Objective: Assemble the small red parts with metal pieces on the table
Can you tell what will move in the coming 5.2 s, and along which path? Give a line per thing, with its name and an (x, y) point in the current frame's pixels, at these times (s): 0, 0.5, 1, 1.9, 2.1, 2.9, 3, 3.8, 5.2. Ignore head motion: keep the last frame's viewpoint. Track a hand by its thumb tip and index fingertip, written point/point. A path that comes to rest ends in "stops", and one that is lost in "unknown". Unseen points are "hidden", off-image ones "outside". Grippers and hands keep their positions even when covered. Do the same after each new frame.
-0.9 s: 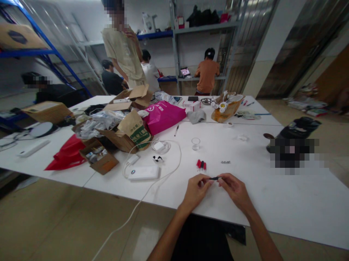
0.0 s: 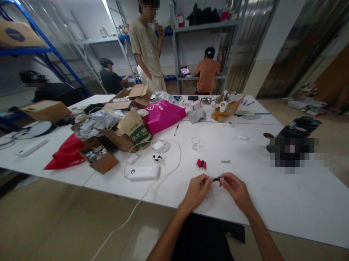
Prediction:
small black cylindrical part: (215, 179) (214, 178) (211, 175) (211, 167) (210, 166) (210, 166) (209, 166) (208, 163) (205, 161)
small metal nut: (220, 178) (220, 177) (227, 173) (231, 160) stops
left hand: (212, 179)/(213, 185) (213, 181)/(213, 183) (210, 178)/(210, 176) (211, 180)/(218, 171) (210, 177)/(217, 171) (212, 174)/(220, 170) (212, 174)/(219, 168) (210, 170)/(213, 162) (201, 172)/(198, 160)
right hand: (221, 181)/(220, 179) (221, 180)/(220, 177) (226, 176)/(228, 173) (232, 161)/(231, 160) (232, 161)/(232, 160) (232, 160)/(232, 160) stops

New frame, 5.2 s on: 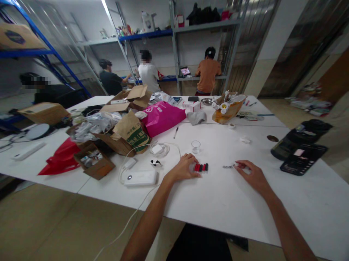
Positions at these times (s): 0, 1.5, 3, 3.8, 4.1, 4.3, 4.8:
left hand: (202, 179)/(199, 166) (209, 177)/(211, 167) (205, 176)/(209, 170) (184, 149)/(182, 149) (184, 152)/(181, 150) (184, 154)/(181, 150) (182, 152)/(179, 149)
right hand: (236, 167)/(237, 163) (233, 168)/(231, 165) (232, 169)/(231, 166) (249, 161)/(252, 160) (248, 163)/(252, 161) stops

